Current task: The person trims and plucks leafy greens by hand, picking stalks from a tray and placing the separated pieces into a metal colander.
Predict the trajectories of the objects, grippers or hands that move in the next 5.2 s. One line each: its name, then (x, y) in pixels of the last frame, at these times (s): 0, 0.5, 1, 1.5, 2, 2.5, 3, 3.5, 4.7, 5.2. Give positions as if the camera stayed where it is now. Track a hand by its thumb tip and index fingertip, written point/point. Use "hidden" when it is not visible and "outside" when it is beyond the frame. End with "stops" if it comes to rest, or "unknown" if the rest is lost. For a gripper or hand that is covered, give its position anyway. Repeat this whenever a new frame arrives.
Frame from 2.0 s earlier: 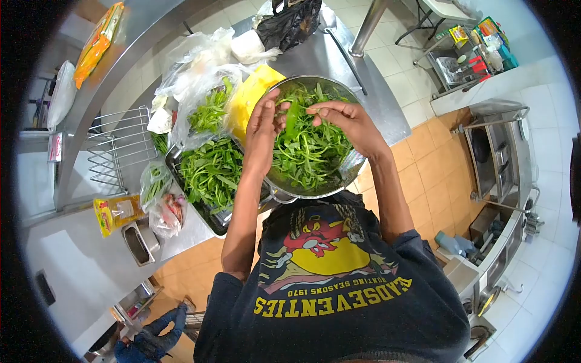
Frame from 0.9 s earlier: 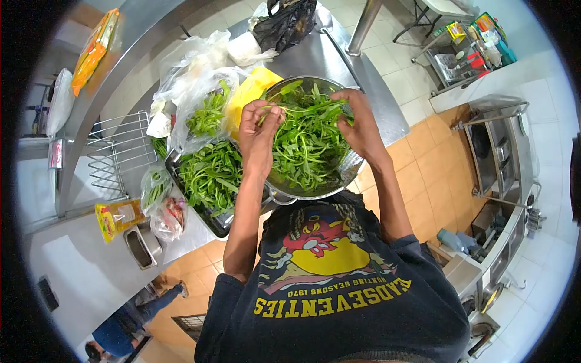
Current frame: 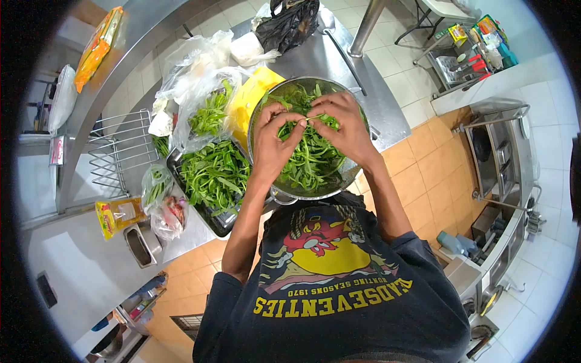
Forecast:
thin leafy green stalk: (309, 118) (303, 124) (322, 115) (313, 114) (301, 121) (306, 115) (293, 121) hidden hidden hidden
leafy green sprig: hidden hidden hidden hidden hidden hidden hidden hidden (310, 122) (292, 124)
left hand: (302, 126)/(299, 117) (297, 127)/(294, 122) (211, 157)/(207, 149) (191, 174)/(182, 166) (299, 128)/(296, 120) (284, 130)/(285, 126) (237, 144)/(235, 138) (202, 175)/(197, 167) (307, 135)/(304, 127) (288, 126)/(290, 125)
right hand: (316, 123)/(316, 115) (308, 125)/(309, 120) (326, 117)/(325, 114) (320, 115)/(316, 111) (310, 125)/(304, 120) (315, 116)/(315, 110) (302, 126)/(299, 118) (323, 121)/(320, 117) (313, 123)/(308, 118) (313, 128)/(309, 120)

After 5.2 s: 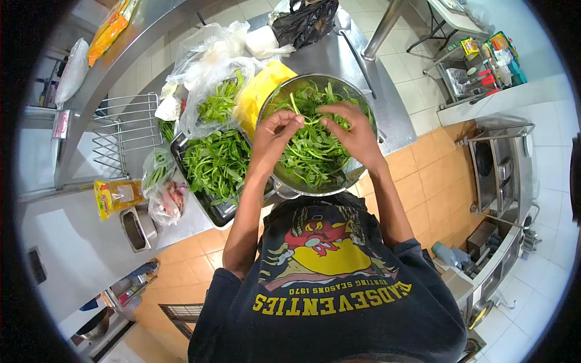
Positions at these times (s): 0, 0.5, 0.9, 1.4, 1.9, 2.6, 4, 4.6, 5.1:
leafy green sprig: (303, 118) (310, 122) (313, 121) (312, 126) (299, 125) (232, 164) hidden hidden hidden
left hand: (299, 119)/(300, 119) (298, 117)/(302, 122) (304, 124)/(300, 115) (308, 132)/(306, 125) (288, 127)/(289, 124) (226, 162)/(223, 158) (212, 170)/(208, 161) (258, 140)/(257, 129) (322, 124)/(308, 96)
right hand: (323, 124)/(320, 116) (323, 128)/(315, 119) (333, 132)/(321, 120) (322, 132)/(320, 122) (321, 121)/(320, 115) (337, 117)/(334, 114) (315, 151)/(316, 147) (336, 123)/(333, 113) (342, 117)/(340, 105)

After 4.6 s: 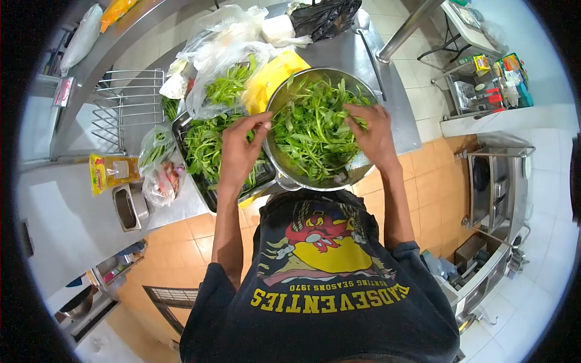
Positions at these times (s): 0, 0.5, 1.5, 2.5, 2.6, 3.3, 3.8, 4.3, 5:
thick leafy green stalk: (343, 111) (352, 109) (338, 106) (343, 98) (341, 98) (325, 101) (319, 116) (320, 101) (325, 103)
left hand: (268, 127)/(268, 115) (336, 118)/(327, 88) (323, 111)/(326, 93) (323, 115)/(319, 103) (323, 115)/(319, 101) (306, 106)/(306, 95) (309, 112)/(316, 103) (297, 107)/(301, 95) (307, 119)/(306, 101)
right hand: (348, 120)/(347, 109) (358, 114)/(358, 101) (348, 112)/(345, 103) (347, 100)/(343, 104) (344, 104)/(342, 106) (342, 109)/(339, 104) (327, 116)/(327, 100) (337, 105)/(339, 97) (342, 109)/(344, 93)

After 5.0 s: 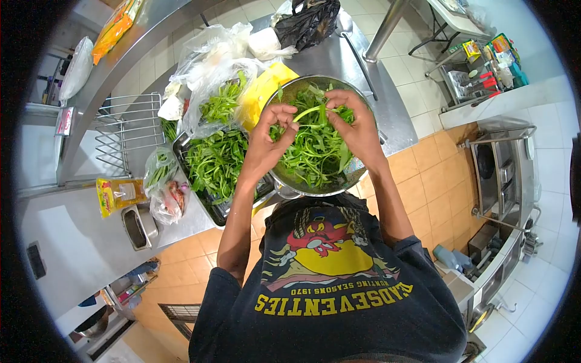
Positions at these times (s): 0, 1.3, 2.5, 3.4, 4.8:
thick leafy green stalk: (310, 111) (304, 123) (303, 122) (305, 109) (301, 127)
left hand: (296, 128)/(293, 111) (304, 134)/(292, 109) (303, 129)/(293, 109) (306, 118)/(299, 114) (271, 134)/(268, 126)
right hand: (328, 115)/(328, 98) (317, 122)/(315, 117) (315, 125)/(312, 119) (317, 118)/(316, 110) (316, 127)/(311, 121)

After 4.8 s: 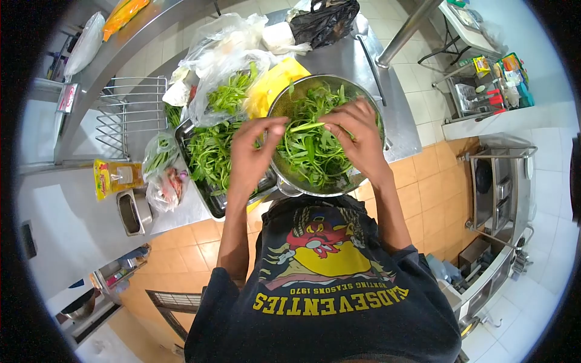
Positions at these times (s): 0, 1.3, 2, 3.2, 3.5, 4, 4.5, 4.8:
thick leafy green stalk: (313, 126) (329, 117) (321, 119) (323, 119) (325, 119) (344, 109) (350, 108) (345, 103)
left hand: (281, 130)/(279, 121) (225, 129)/(226, 126) (309, 126)/(308, 116) (319, 125)/(316, 118) (321, 122)/(318, 118) (278, 106)/(286, 105) (227, 140)/(228, 134) (247, 129)/(245, 121)
right hand: (328, 127)/(324, 121) (343, 122)/(340, 115) (333, 121)/(328, 110) (331, 123)/(332, 118) (331, 123)/(333, 116) (347, 112)/(346, 105) (352, 111)/(351, 101) (347, 109)/(345, 98)

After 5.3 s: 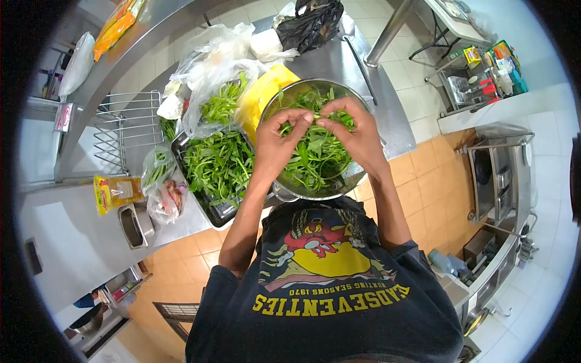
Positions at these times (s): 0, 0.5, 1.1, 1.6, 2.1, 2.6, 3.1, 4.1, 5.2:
thick leafy green stalk: (316, 118) (305, 107) (308, 115) (309, 120) (311, 124) (310, 125) (341, 110) (335, 111) (321, 117)
left hand: (310, 117)/(308, 115) (275, 109)/(281, 106) (299, 120)/(290, 112) (303, 126)/(303, 116) (304, 131)/(304, 121) (304, 131)/(301, 123) (232, 141)/(229, 132) (212, 146)/(205, 135) (311, 126)/(308, 119)
right hand: (320, 123)/(327, 114) (317, 120)/(320, 112) (322, 120)/(320, 113) (321, 121)/(321, 117) (319, 128)/(319, 122) (315, 128)/(314, 124) (347, 110)/(344, 106) (343, 106)/(340, 100) (328, 122)/(327, 111)

